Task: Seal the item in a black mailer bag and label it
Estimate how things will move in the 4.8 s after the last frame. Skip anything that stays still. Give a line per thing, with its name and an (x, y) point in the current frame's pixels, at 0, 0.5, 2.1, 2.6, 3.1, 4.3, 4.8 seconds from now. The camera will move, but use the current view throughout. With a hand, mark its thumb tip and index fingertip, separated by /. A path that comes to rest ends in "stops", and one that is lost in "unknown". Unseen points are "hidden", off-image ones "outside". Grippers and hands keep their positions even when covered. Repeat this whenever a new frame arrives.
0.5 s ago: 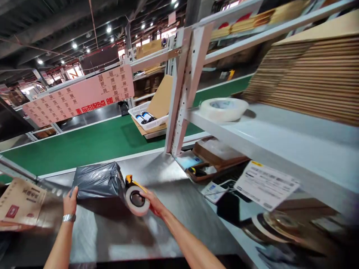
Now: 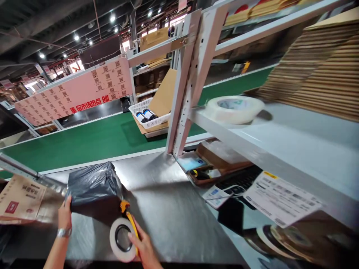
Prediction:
black plastic-wrapped parcel: (96, 187) (97, 191) (91, 200) (92, 204) (92, 204) (92, 204) (97, 202)
yellow tape dispenser with tape roll: (125, 233) (125, 192) outside outside (141, 239) (129, 183) (125, 193)
right hand: (130, 232)/(128, 216) (129, 191)/(127, 186) outside/(78, 268) outside (139, 249)/(150, 226) (138, 186)/(129, 173) (126, 201)/(123, 190)

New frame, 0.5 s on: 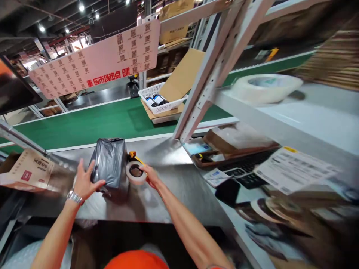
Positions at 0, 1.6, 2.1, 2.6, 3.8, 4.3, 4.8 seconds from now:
black plastic-wrapped parcel: (110, 166) (104, 174) (105, 177) (105, 177) (105, 177) (109, 176) (112, 175)
yellow tape dispenser with tape roll: (135, 169) (88, 240) (145, 250) (156, 203) (144, 159) (135, 170) hidden
left hand: (103, 181)/(92, 164) (94, 187)/(94, 173) (93, 204)/(94, 206) (81, 167)/(82, 163) (52, 171)/(57, 180) unknown
right hand: (140, 168)/(137, 164) (87, 245)/(92, 226) (144, 252)/(157, 240) (155, 210)/(165, 193) (153, 161)/(144, 150) (136, 177)/(133, 168) unknown

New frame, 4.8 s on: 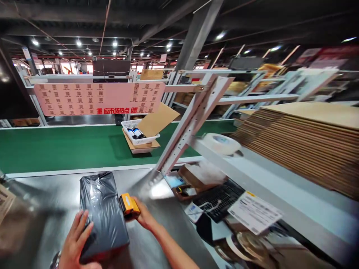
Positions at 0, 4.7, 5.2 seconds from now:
black plastic-wrapped parcel: (103, 215) hidden (101, 247)

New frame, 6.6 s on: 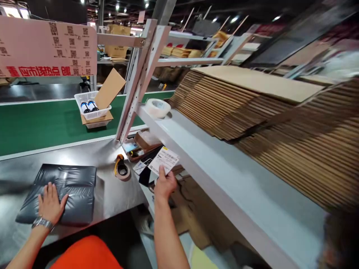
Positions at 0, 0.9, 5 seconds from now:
white shipping label: (164, 161) (52, 198) hidden
yellow sheet of fragile stickers: (201, 259) (201, 259) (146, 250)
left hand: (63, 195)/(52, 186) (48, 193)/(54, 197) outside
right hand: (159, 164)/(158, 165) (61, 204)/(60, 198) outside

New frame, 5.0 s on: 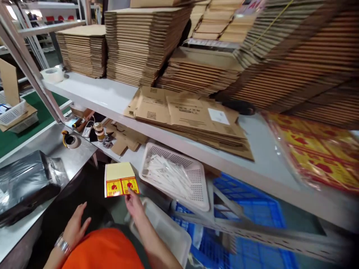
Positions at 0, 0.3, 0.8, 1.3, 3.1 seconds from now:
yellow sheet of fragile stickers: (121, 180) (98, 190) (76, 187) (58, 205) (9, 264)
left hand: (87, 216)/(87, 203) (90, 205)/(86, 184) (63, 204)/(62, 200) (45, 204)/(50, 200) outside
right hand: (126, 188)/(129, 190) (105, 192)/(107, 192) (88, 189)/(96, 181) (64, 196)/(67, 196) (36, 172)/(38, 170)

